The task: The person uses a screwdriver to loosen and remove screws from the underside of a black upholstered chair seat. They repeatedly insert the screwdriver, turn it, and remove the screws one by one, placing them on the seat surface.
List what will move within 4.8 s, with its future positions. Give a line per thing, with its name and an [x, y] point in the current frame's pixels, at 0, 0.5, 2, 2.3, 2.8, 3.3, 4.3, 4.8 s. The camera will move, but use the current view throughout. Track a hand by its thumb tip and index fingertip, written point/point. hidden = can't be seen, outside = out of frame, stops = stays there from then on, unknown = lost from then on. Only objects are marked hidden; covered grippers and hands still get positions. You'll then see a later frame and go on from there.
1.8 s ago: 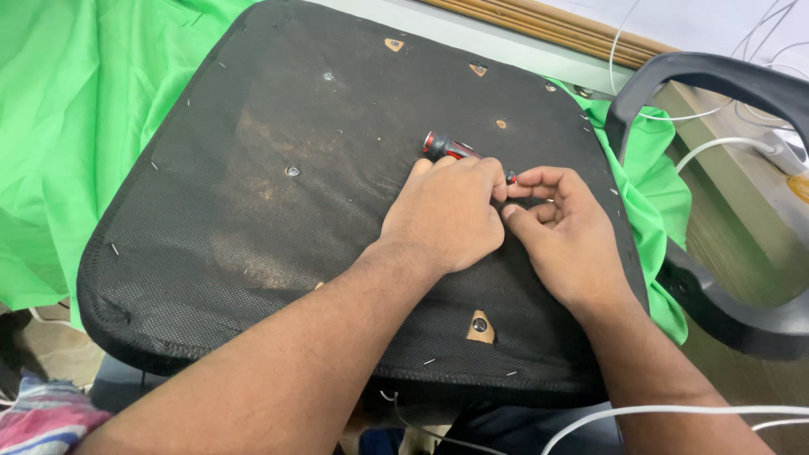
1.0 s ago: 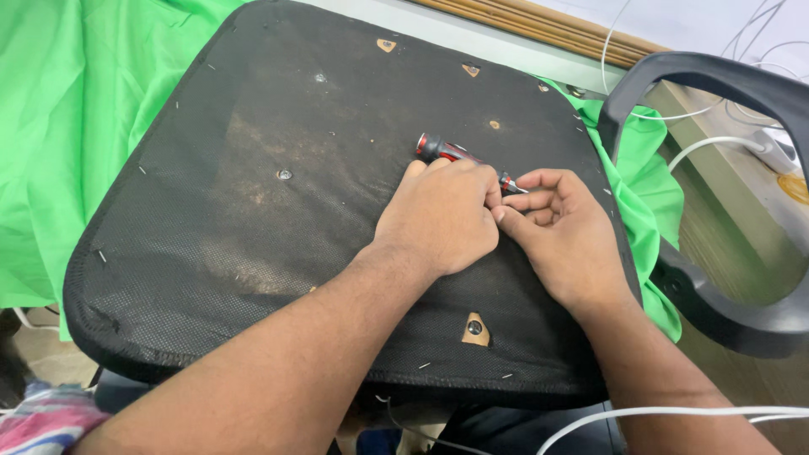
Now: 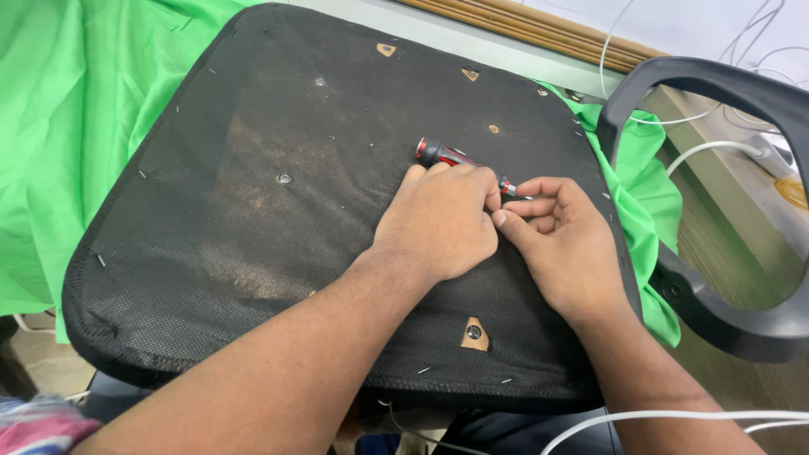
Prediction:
right hand: [502, 218]/[521, 197] [500, 223]/[513, 194] [500, 226]/[509, 196] [499, 223]/[505, 193] [498, 220]/[513, 198] stops

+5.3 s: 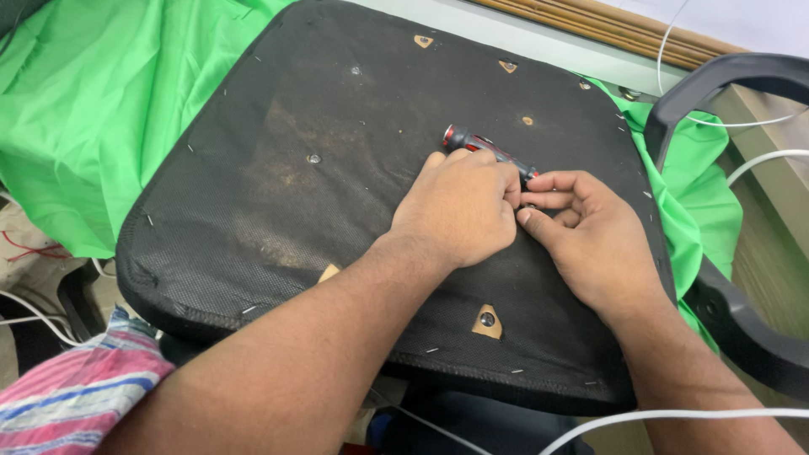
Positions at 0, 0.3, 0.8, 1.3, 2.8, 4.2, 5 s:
left hand: [506, 205]/[505, 209] [499, 205]/[502, 209] [494, 196]/[485, 188] [469, 193]/[468, 184] [482, 199]/[487, 207] [469, 198]/[471, 203] [470, 198]/[474, 204]
right hand: [523, 216]/[531, 193] [520, 216]/[527, 191] [524, 214]/[526, 184] [516, 220]/[527, 195] [546, 224]/[554, 206] [517, 219]/[535, 198] [523, 222]/[541, 207]

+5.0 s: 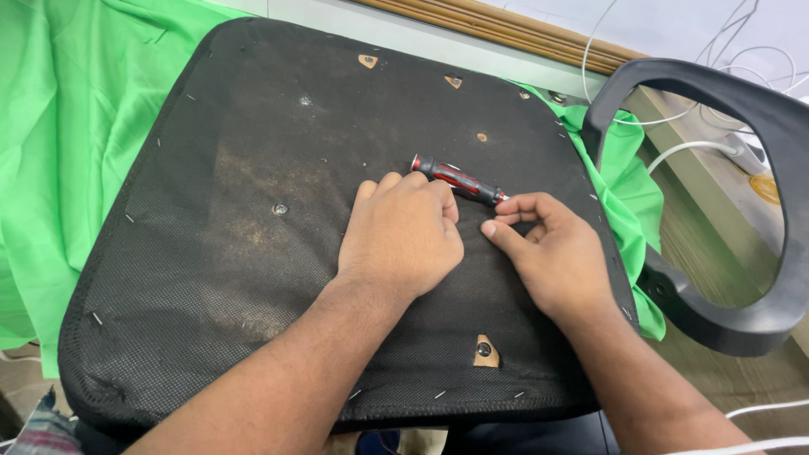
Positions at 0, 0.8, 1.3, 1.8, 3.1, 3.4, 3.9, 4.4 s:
red and black screwdriver: [471, 187] [471, 187] [471, 187] [471, 187] [606, 150] [595, 139] [597, 147] [573, 137]
left hand: [440, 220]/[444, 224] [437, 223]/[439, 226] [437, 229]/[442, 232] [438, 227]/[445, 234] [501, 242]/[488, 231] [499, 239]/[490, 228] [499, 237]/[487, 224] [498, 236]/[482, 225]
right hand: [491, 235]/[505, 217] [484, 235]/[497, 216] [483, 233]/[500, 218] [487, 240]/[496, 219] [545, 194]/[536, 191] [534, 199]/[527, 186] [517, 200]/[513, 205] [507, 205]/[507, 202]

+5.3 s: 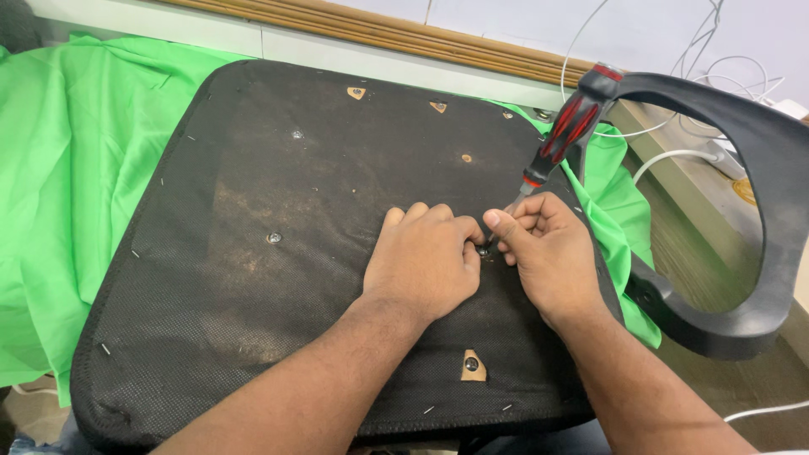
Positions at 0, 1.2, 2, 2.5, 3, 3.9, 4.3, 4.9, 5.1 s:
red and black screwdriver: [552, 150] [536, 146] [596, 161] [587, 118] [590, 118] [594, 119] [591, 112] [608, 68] [610, 65]
small silver screw: hidden hidden [419, 240] [465, 186] [477, 159] [477, 154] [485, 139] stops
left hand: [469, 245]/[468, 243] [472, 257]/[473, 251] [414, 242]/[405, 235] [458, 184]/[453, 168] [470, 158]/[466, 157] [480, 161]/[477, 148] [480, 141]/[471, 143] [484, 147]/[472, 144] [486, 149]/[473, 146]
right hand: [492, 216]/[503, 222] [497, 216]/[492, 213] [520, 203]/[520, 196] [525, 171]/[523, 174] [523, 170]/[521, 172] [525, 169]/[521, 173] [522, 166]/[519, 166] [530, 108]/[531, 105] [531, 104]/[533, 100]

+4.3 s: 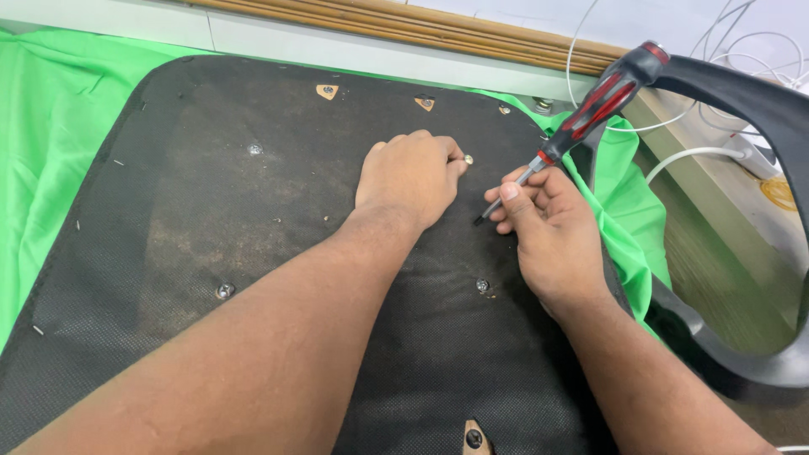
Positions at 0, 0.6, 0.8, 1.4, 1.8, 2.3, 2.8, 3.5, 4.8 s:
red and black screwdriver: [574, 129] [586, 83] [588, 79] [536, 63] [521, 62] [539, 67] [529, 58] [540, 63] [528, 60]
right hand: [508, 186]/[505, 186] [512, 126]/[513, 123] [512, 122]/[514, 117] [484, 129]/[484, 131] [478, 139]/[472, 125] [482, 134]/[476, 125] [482, 132]/[474, 121] [483, 129]/[479, 130] [481, 133]/[478, 130]

